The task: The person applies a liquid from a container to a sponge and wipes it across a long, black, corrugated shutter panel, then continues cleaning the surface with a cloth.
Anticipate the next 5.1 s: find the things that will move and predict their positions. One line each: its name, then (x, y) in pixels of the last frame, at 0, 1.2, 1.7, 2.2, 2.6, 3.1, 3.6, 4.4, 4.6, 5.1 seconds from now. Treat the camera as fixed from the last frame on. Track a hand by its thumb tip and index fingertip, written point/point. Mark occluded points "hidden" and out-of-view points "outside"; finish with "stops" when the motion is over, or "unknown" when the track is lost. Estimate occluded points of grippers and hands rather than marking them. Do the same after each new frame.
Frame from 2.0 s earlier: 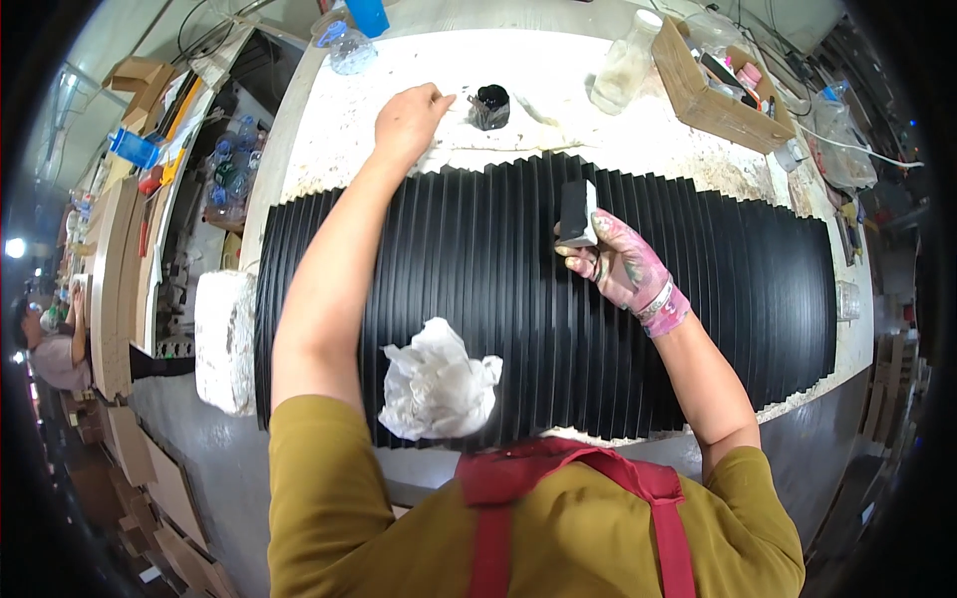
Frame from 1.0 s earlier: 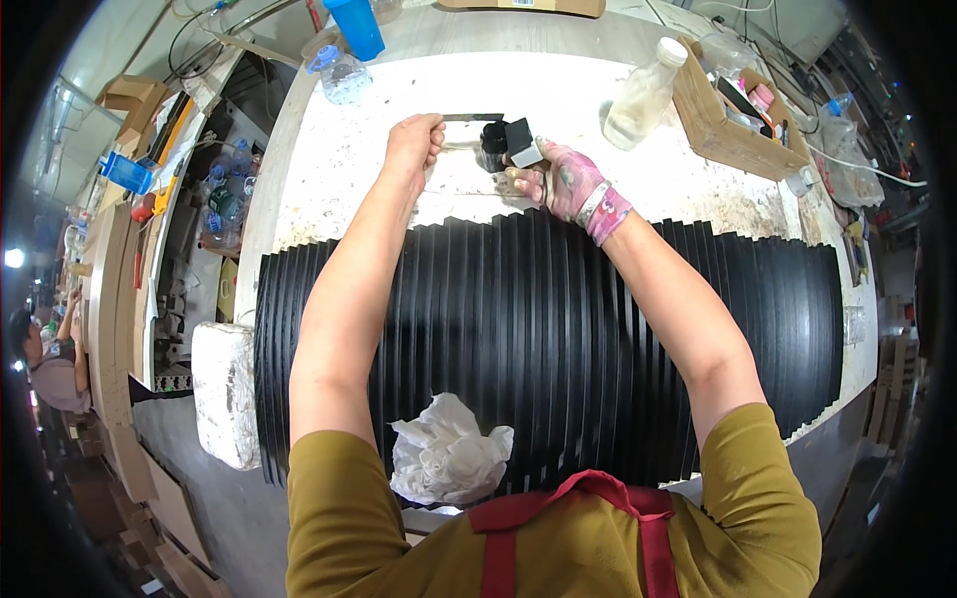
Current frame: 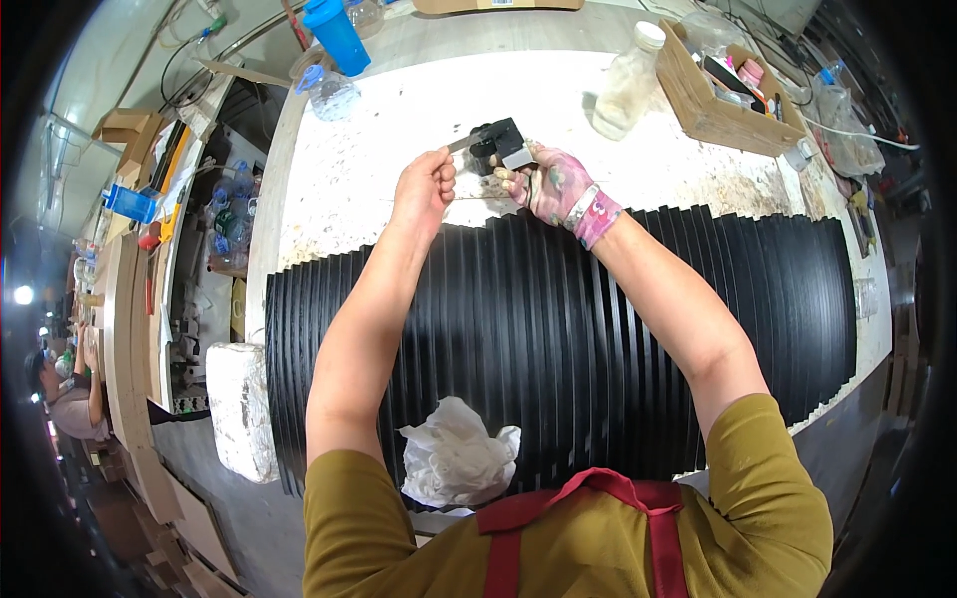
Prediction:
black-and-white sponge block: (510, 144) (507, 152) (509, 151) (513, 142) (490, 130) (495, 97) (528, 108) (537, 144) (526, 143) (506, 134)
thin metal spatula: (465, 142) (477, 157) (460, 146) (463, 131) (468, 117) (478, 136) (473, 143) (470, 143) (474, 138) (471, 129)
left hand: (444, 147)/(445, 161) (457, 165)/(462, 177) (442, 150)/(446, 164) (462, 138)/(454, 147) (466, 120)/(456, 125) (476, 140)/(464, 144) (474, 141)/(451, 148) (464, 146)/(450, 153) (465, 134)/(455, 139) (466, 126)/(455, 131)
right hand: (532, 142)/(505, 146) (527, 143)/(504, 151) (532, 150)/(506, 156) (528, 135)/(517, 143) (492, 130)/(501, 116) (505, 91)/(498, 92) (549, 112)/(523, 112) (556, 135)/(545, 142) (538, 140)/(528, 146) (510, 130)/(510, 131)

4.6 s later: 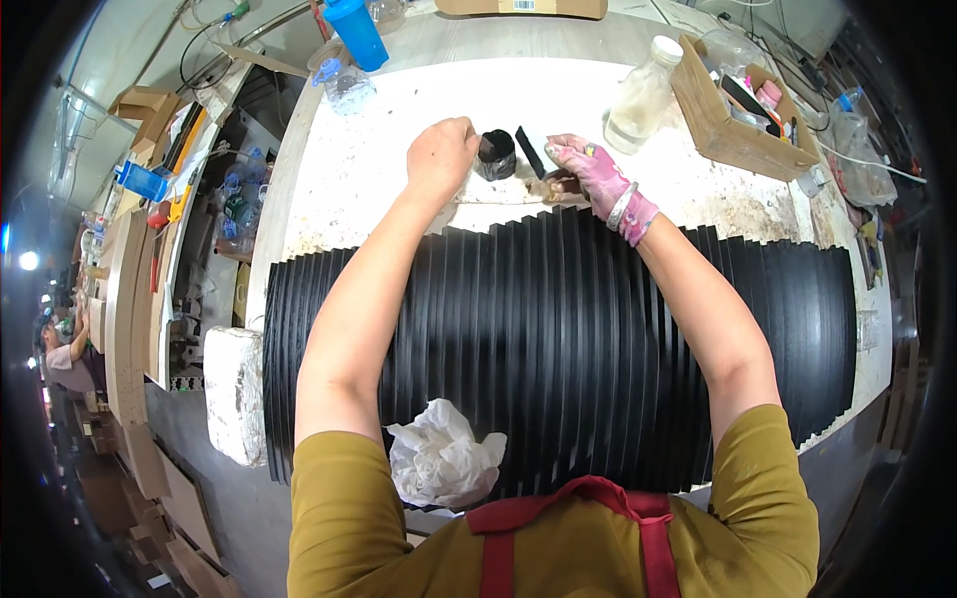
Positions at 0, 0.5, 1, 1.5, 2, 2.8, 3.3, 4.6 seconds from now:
black-and-white sponge block: (535, 151) (516, 141) (536, 145) (547, 146) (532, 143) (565, 173) (647, 248) (608, 217)
crumpled white cloth: (444, 456) (444, 456) (444, 456) (444, 456) (444, 456) (444, 456) (464, 460) (448, 476)
left hand: (476, 138)/(466, 142) (476, 130)/(465, 134) (475, 128)/(462, 130) (483, 145)/(472, 146) (485, 141)/(476, 141) (472, 151)/(466, 137) (459, 471)/(456, 425) (428, 479)/(420, 456)
right hand: (548, 149)/(538, 155) (521, 137)/(521, 138) (552, 135)/(542, 146) (571, 142)/(554, 152) (531, 138)/(534, 141) (595, 168)/(572, 174) (654, 254)/(662, 230) (607, 225)/(617, 208)

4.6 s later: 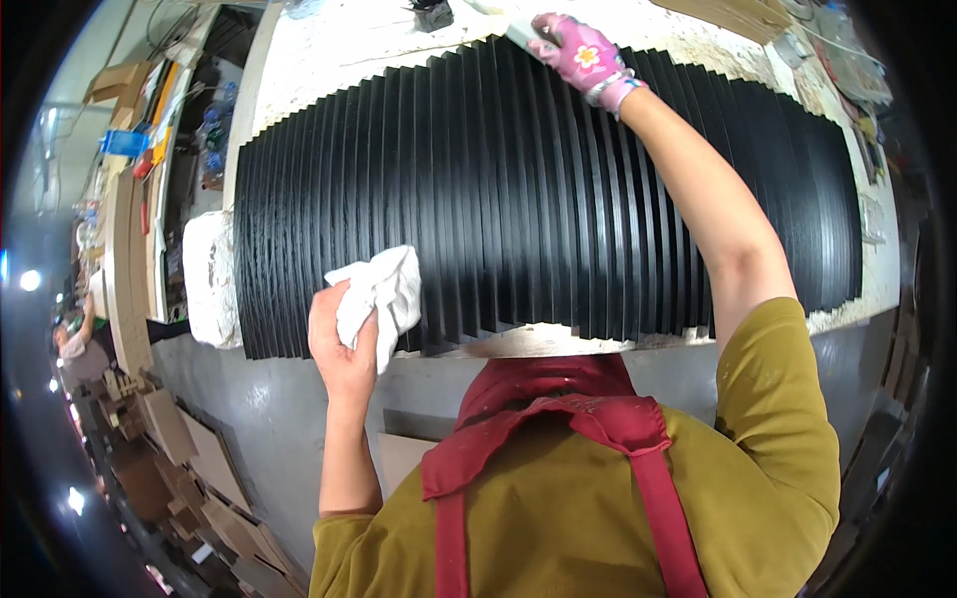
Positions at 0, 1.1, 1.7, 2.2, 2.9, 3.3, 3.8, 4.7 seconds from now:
black-and-white sponge block: (528, 40) (502, 229) (489, 43) (504, 40) (493, 297) (502, 282) (532, 66) (589, 120)
crumpled white cloth: (380, 299) (531, 369) (534, 365) (537, 366) (535, 368) (532, 373) (570, 366) (594, 365)
left hand: (369, 315)/(355, 285) (535, 377)/(511, 360) (535, 378)/(515, 356) (539, 375)/(521, 354) (536, 374)/(522, 348) (534, 384)/(522, 358) (566, 390)/(568, 356) (585, 390)/(593, 351)
right hand: (527, 45)/(538, 34) (512, 209)/(487, 209) (488, 41)/(492, 40) (513, 44)/(513, 28) (510, 304)/(493, 271) (522, 301)/(510, 258) (543, 77)/(548, 56) (590, 142)/(592, 109)

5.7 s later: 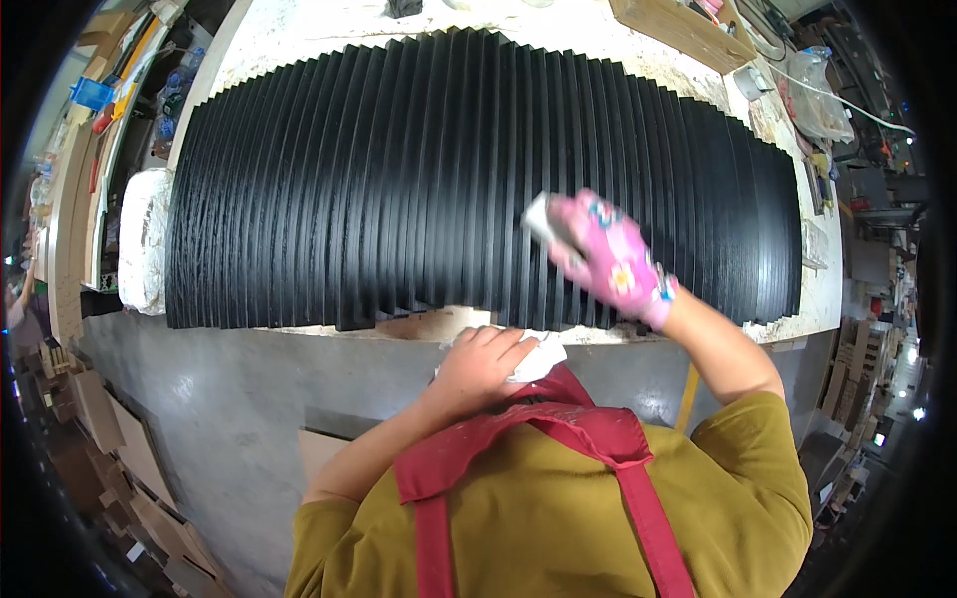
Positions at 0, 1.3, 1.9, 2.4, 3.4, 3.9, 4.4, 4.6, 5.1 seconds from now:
black-and-white sponge block: (544, 223) (546, 194) (584, 57) (524, 106) (588, 235) (611, 97) (565, 133) (638, 95) (628, 227)
crumpled white cloth: (532, 356) (558, 360) (570, 356) (566, 357) (574, 356) (576, 360) (574, 360) (581, 359) (597, 363)
left hand: (526, 384)/(531, 341) (555, 381)/(559, 350) (568, 377)/(574, 338) (559, 375)/(568, 340) (573, 374)/(574, 339) (567, 382)/(577, 342) (566, 383)/(576, 340) (572, 381)/(584, 340) (584, 385)/(603, 348)
right hand: (558, 243)/(556, 202) (554, 205)/(550, 177) (587, 51)/(594, 50) (531, 97)/(530, 84) (594, 264)/(595, 224) (612, 109)/(622, 91) (576, 135)/(577, 104) (639, 103)/(647, 89) (631, 252)/(640, 222)

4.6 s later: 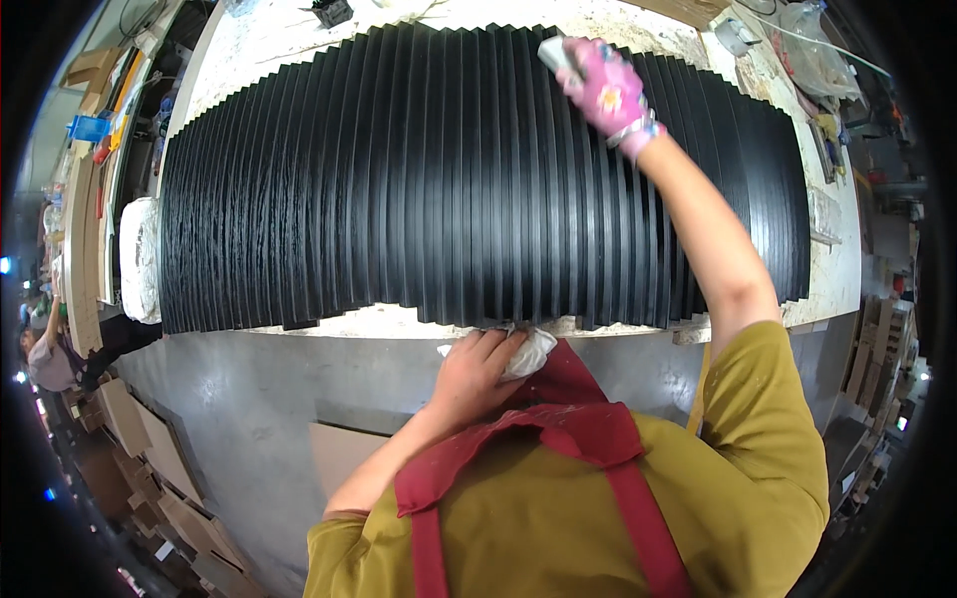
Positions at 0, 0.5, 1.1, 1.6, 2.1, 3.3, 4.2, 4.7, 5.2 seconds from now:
black-and-white sponge block: (556, 58) (545, 207) (479, 112) (448, 136) (500, 203) (489, 27) (571, 124) (630, 42) (651, 54)
crumpled white cloth: (525, 354) (544, 357) (491, 359) (497, 357) (490, 361) (531, 364) (551, 354) (561, 364) (584, 360)
left hand: (519, 377)/(524, 334) (533, 381)/(548, 341) (494, 373)/(490, 338) (495, 372)/(491, 336) (490, 377)/(486, 343) (529, 377)/(516, 346) (547, 364)/(544, 336) (558, 369)/(550, 343) (585, 367)/(576, 344)
right hand: (558, 67)/(567, 50) (554, 235)/(558, 199) (492, 132)/(494, 88) (460, 157)/(460, 113) (511, 224)/(507, 178) (496, 29)/(487, 20) (586, 141)/(586, 119) (627, 43)/(633, 37) (645, 59)/(650, 48)

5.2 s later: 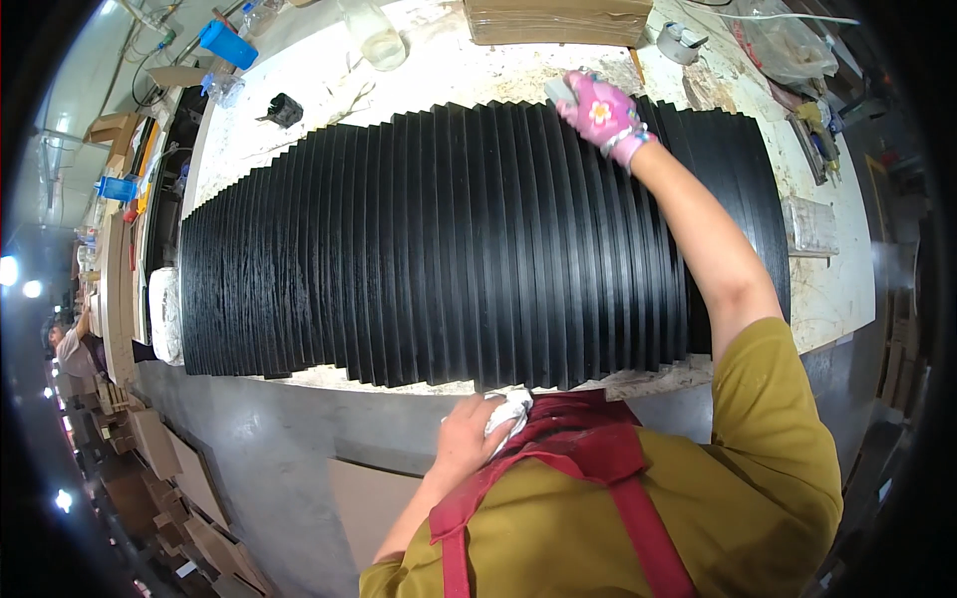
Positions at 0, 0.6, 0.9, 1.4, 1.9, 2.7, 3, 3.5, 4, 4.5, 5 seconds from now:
black-and-white sponge block: (561, 94) (500, 170) (515, 169) (496, 342) (495, 319) (456, 362) (424, 359) (577, 117) (524, 165) (553, 262) (599, 147)
crumpled white cloth: (508, 416) (510, 412) (514, 412) (520, 412) (514, 418) (508, 418) (496, 417) (524, 429) (534, 421) (534, 419) (553, 421)
left hand: (509, 422)/(501, 401) (514, 423)/(506, 396) (519, 423)/(510, 398) (523, 421)/(517, 396) (514, 426)/(511, 397) (512, 421)/(504, 387) (499, 414)/(491, 387) (524, 431)/(523, 402) (537, 431)/(533, 399) (534, 422)/(529, 396) (554, 418)/(543, 398)
right hand: (552, 103)/(561, 87) (510, 183)/(509, 153) (525, 182)/(514, 150) (511, 340)/(502, 312) (505, 341)/(495, 292) (473, 377)/(452, 338) (440, 370)/(434, 342) (579, 127)/(593, 111) (532, 180)/(532, 150) (564, 276)/(558, 242) (608, 159)/(603, 127)

